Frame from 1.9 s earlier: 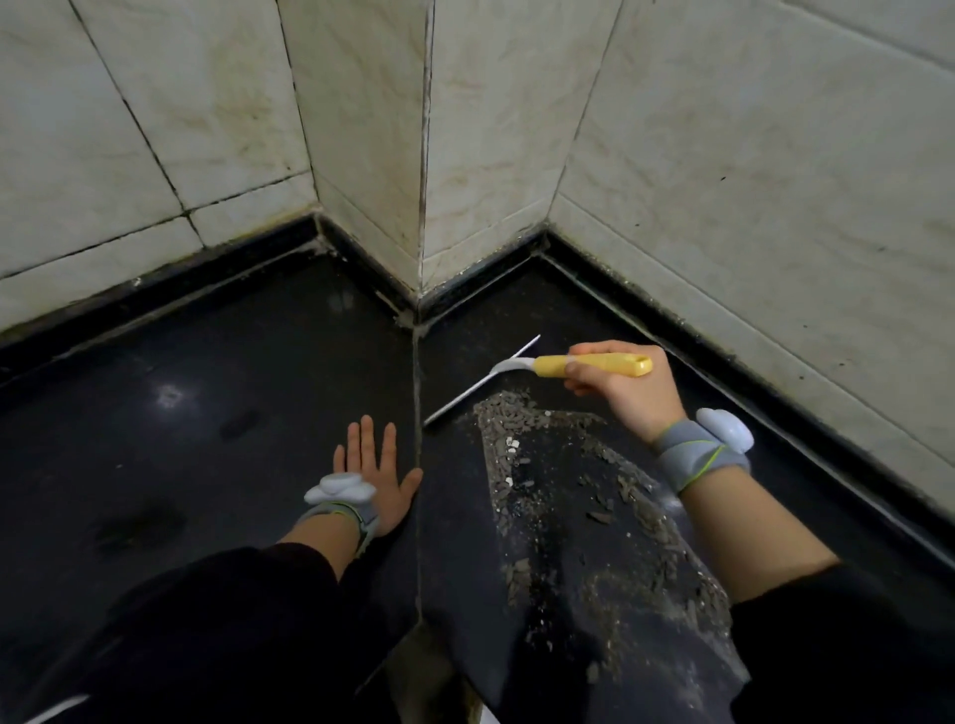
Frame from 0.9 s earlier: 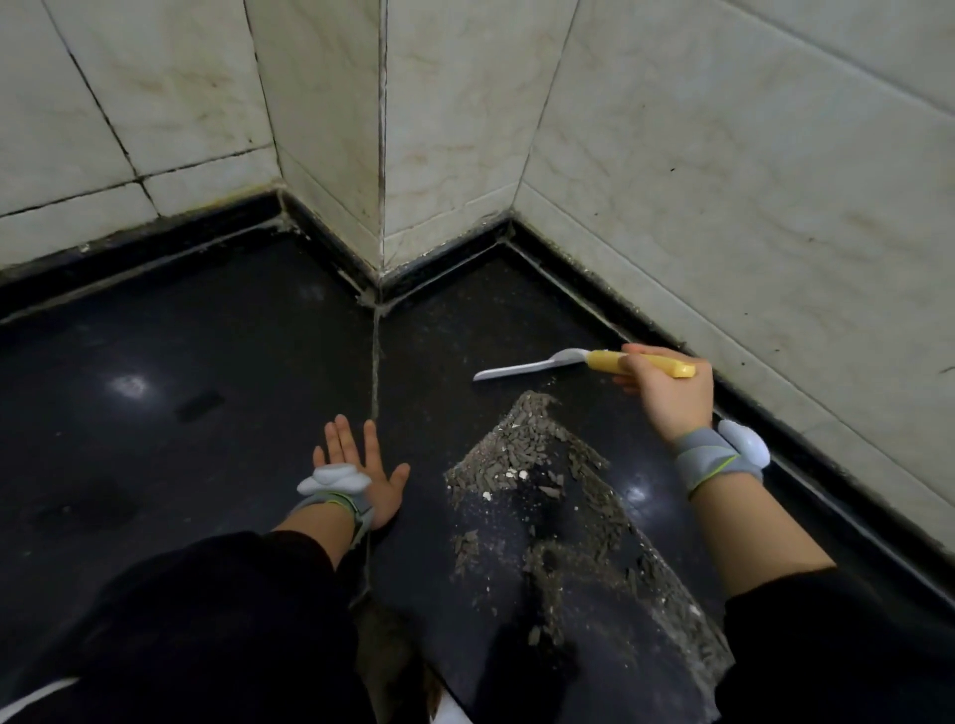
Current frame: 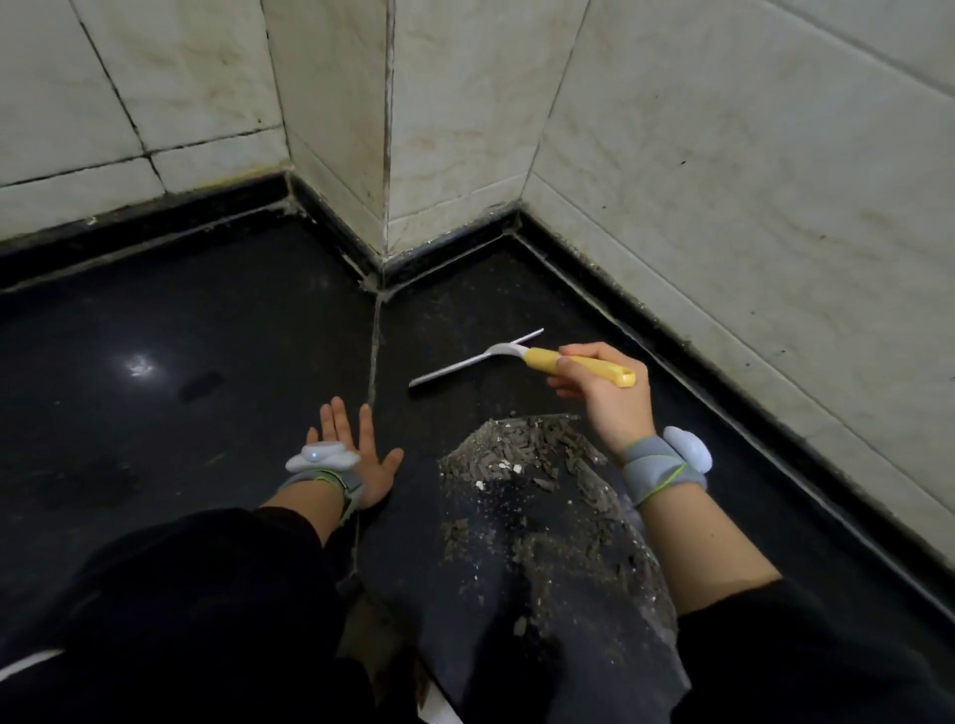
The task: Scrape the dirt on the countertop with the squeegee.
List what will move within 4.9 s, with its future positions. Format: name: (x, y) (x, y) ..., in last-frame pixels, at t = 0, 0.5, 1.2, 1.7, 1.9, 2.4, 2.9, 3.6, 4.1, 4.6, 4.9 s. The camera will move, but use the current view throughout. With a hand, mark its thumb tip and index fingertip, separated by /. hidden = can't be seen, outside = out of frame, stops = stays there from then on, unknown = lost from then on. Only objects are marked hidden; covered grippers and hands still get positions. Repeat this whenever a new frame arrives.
yellow-handled squeegee: (522, 354) (585, 390) (582, 465) (491, 473) (561, 496) (520, 535) (653, 459) (621, 413) (638, 506) (663, 599) (650, 544)
pile of gray dirt: (552, 493) (552, 493) (614, 599) (581, 605) (613, 619) (628, 610) (628, 610) (628, 610) (626, 577) (652, 625) (643, 613)
left hand: (397, 446)/(359, 403) (397, 446)/(361, 403) (384, 480)/(362, 429) (385, 483)/(363, 429) (384, 483)/(363, 430) (386, 483)/(365, 430) (410, 492)/(387, 439) (458, 504)/(428, 448) stops
right hand: (560, 362)/(558, 356) (643, 393)/(636, 384) (635, 458)/(632, 452) (537, 468)/(536, 457) (611, 491)/(609, 477) (577, 531)/(574, 514) (737, 474)/(730, 451) (633, 426)/(652, 447) (658, 521)/(688, 550) (695, 624)/(735, 653) (680, 567)/(704, 575)

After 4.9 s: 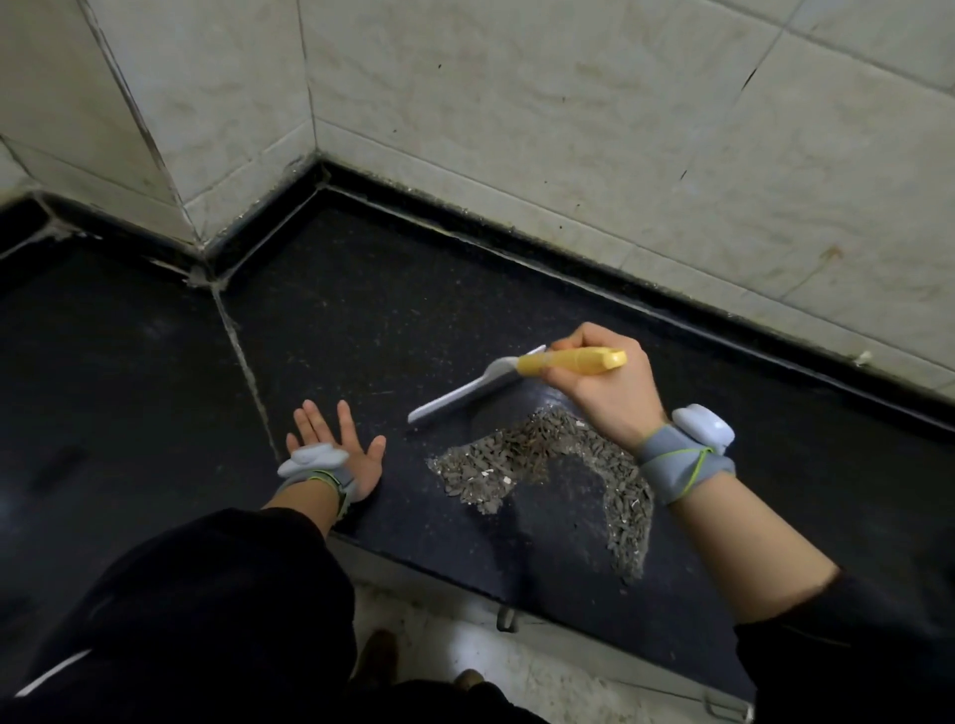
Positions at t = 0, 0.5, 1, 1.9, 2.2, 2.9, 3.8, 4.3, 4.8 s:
yellow-handled squeegee: (516, 366) (489, 381) (573, 365) (511, 401) (603, 360) (601, 436) (687, 484) (628, 506) (646, 490)
pile of gray dirt: (552, 440) (552, 440) (552, 440) (552, 440) (552, 440) (559, 462) (555, 490) (547, 502) (535, 516)
left hand: (380, 433)/(335, 400) (379, 436)/(336, 400) (390, 452)/(346, 414) (382, 480)/(328, 450) (415, 478)/(359, 449) (424, 477)/(371, 442) (429, 485)/(382, 441) stops
right hand: (541, 370)/(557, 367) (517, 390)/(531, 385) (606, 363)/(603, 352) (546, 396)/(534, 381) (635, 350)/(630, 346) (616, 454)/(619, 442) (691, 483)/(698, 469) (646, 513)/(647, 495) (678, 489)/(670, 474)

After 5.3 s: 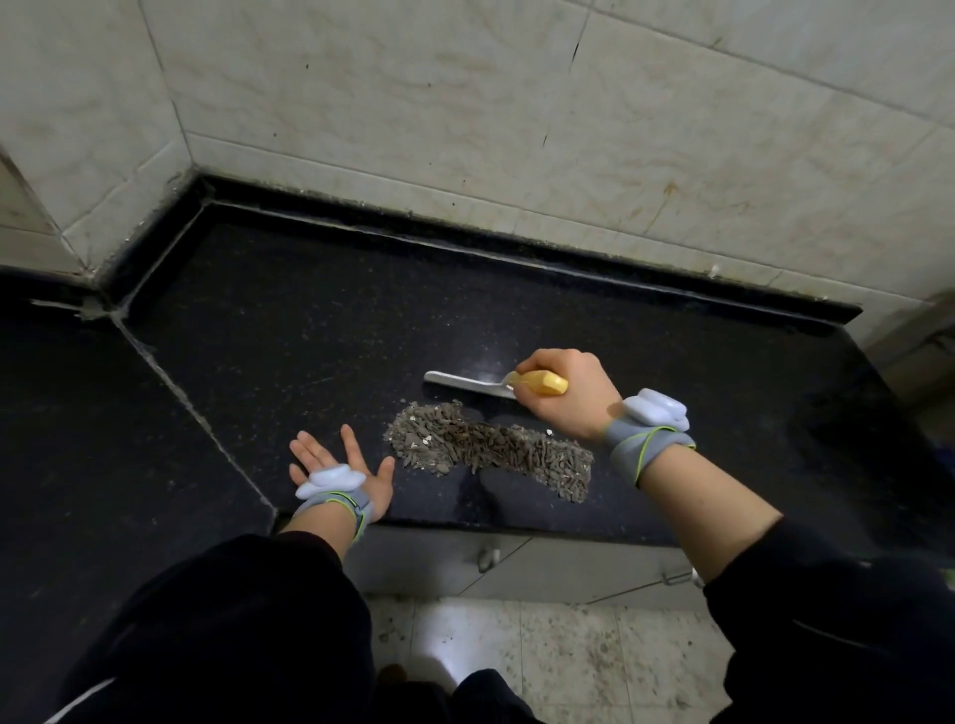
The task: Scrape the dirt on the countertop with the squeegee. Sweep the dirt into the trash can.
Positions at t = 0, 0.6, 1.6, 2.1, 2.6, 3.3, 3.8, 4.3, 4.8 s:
yellow-handled squeegee: (513, 382) (492, 373) (600, 405) (595, 410) (588, 420) outside outside outside outside
pink trash can with plastic liner: (786, 690) (786, 690) (786, 690) (786, 690) (786, 690) (786, 690) (786, 690) (786, 690) (768, 673)
left hand: (389, 455)/(340, 423) (388, 455)/(339, 423) (387, 456)/(340, 424) (388, 459)/(341, 425) (383, 462)/(340, 426) (759, 543)/(734, 495) outside outside (842, 687)/(812, 658)
right hand: (519, 387)/(517, 376) (508, 364)/(500, 358) (605, 400)/(607, 394) (611, 401)/(605, 396) (603, 415)/(597, 409) outside outside outside outside

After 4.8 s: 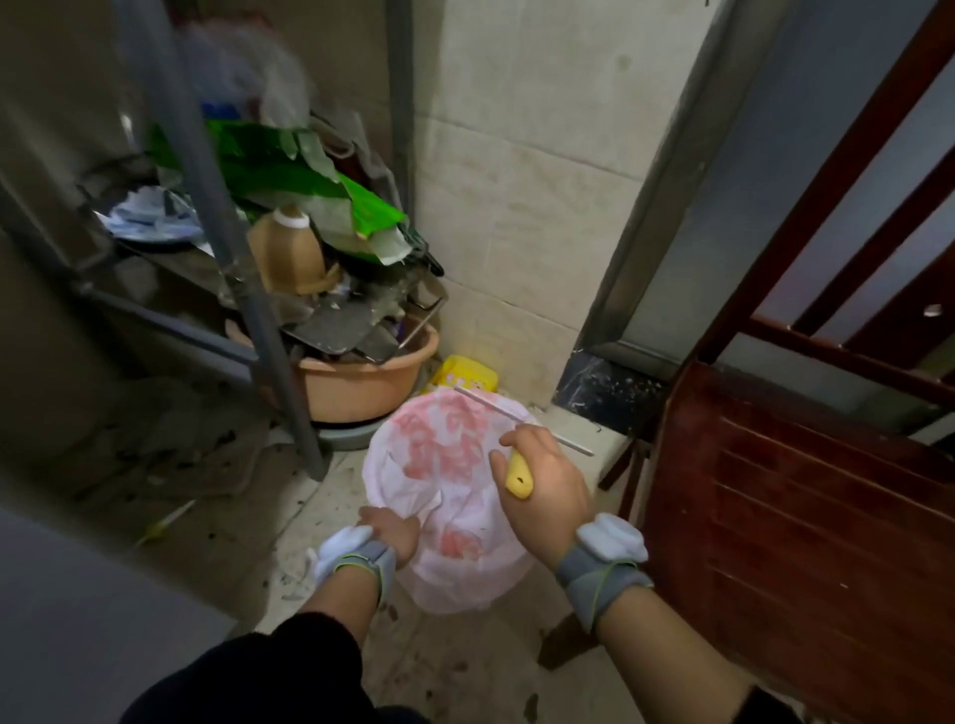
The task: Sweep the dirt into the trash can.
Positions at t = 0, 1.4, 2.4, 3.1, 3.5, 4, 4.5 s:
pink trash can with plastic liner: (452, 497) outside hidden hidden hidden hidden hidden

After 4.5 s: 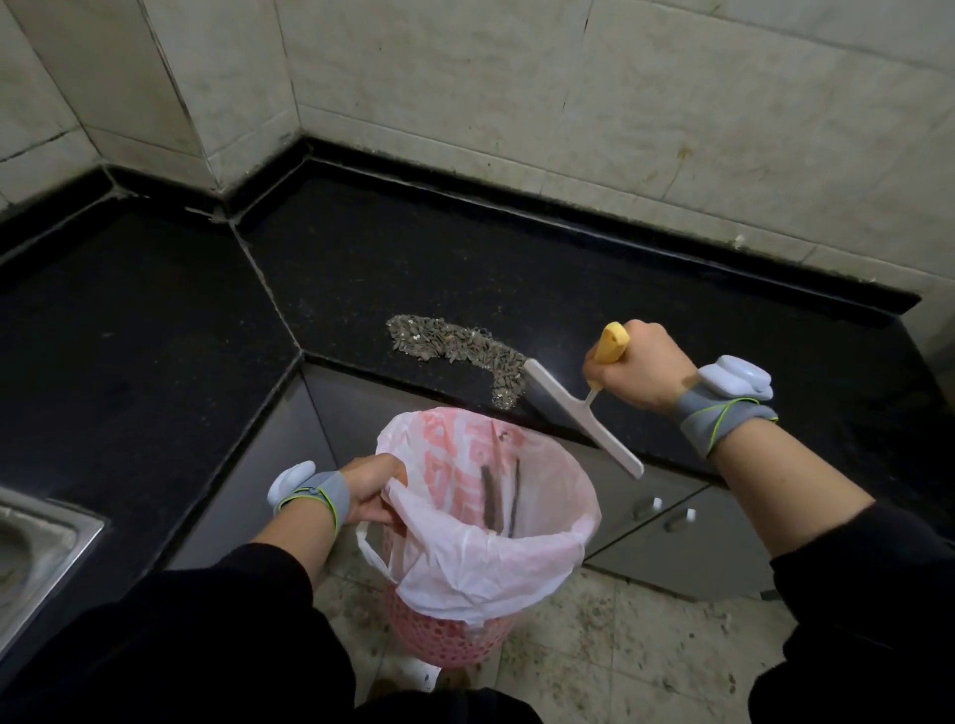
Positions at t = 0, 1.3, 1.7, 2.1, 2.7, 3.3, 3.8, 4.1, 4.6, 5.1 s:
yellow-handled squeegee: (592, 394) (572, 404) (573, 376) (542, 336) (535, 363) (523, 408) (523, 339) (515, 334) (531, 359) (518, 396)
pink trash can with plastic liner: (482, 525) (469, 519) (467, 518) (439, 505) (415, 502) (428, 511) (423, 505) stops
pile of gray dirt: (466, 348) (463, 349) (455, 345) (455, 345) (455, 345) (440, 345) (430, 334) (430, 334) (430, 334) (417, 332)
left hand: (395, 492)/(410, 491) (379, 492)/(390, 491) (376, 494)/(389, 491) (346, 492)/(355, 487) (331, 474)/(339, 472) (348, 483)/(361, 477) (338, 482)/(353, 472) (332, 482)/(348, 469) (328, 480)/(343, 473) (329, 480)/(342, 476)
right hand: (589, 369)/(599, 381) (563, 388)/(587, 392) (567, 347)/(590, 358) (542, 333)/(556, 342) (532, 343)/(550, 358) (518, 384)/(536, 391) (517, 327)/(534, 339) (517, 339)/(524, 345) (526, 340)/(544, 350) (523, 367)/(529, 378)

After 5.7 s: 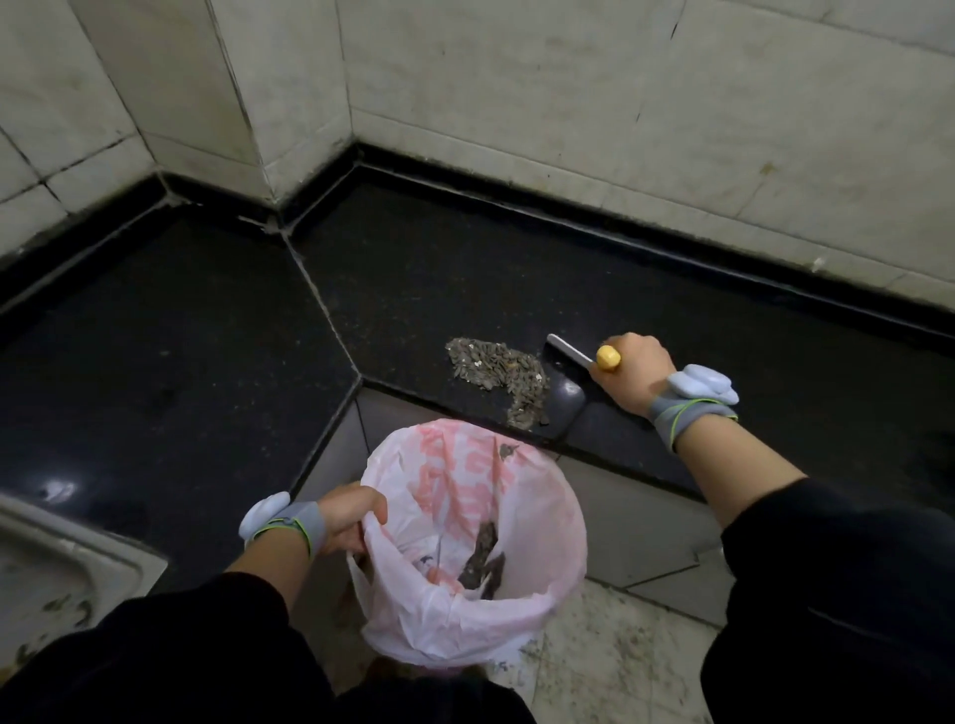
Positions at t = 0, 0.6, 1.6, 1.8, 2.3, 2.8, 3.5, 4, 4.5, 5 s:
yellow-handled squeegee: (594, 364) (612, 394) (600, 374) (572, 360) (590, 395) (582, 434) (562, 356) (583, 385) (579, 420) (565, 359)
pink trash can with plastic liner: (470, 542) (470, 544) (472, 544) (465, 541) (461, 541) (460, 542) (449, 534) stops
pile of gray dirt: (501, 370) (501, 370) (501, 370) (501, 370) (501, 370) (489, 379) (486, 371) (486, 371) (483, 380) (477, 370)
left hand: (376, 524)/(390, 513) (378, 523)/(397, 507) (380, 523)/(393, 514) (373, 517)/(388, 515) (369, 515)/(379, 510) (366, 516)/(378, 513) (353, 513)/(369, 512) stops
right hand: (596, 362)/(607, 368) (607, 376)/(628, 387) (589, 352)/(608, 367) (570, 365)/(581, 375) (583, 369)/(609, 379) (581, 419)/(616, 425) (564, 354)/(576, 362) (586, 371)/(609, 382) (590, 407)/(607, 417) (561, 343)/(576, 355)

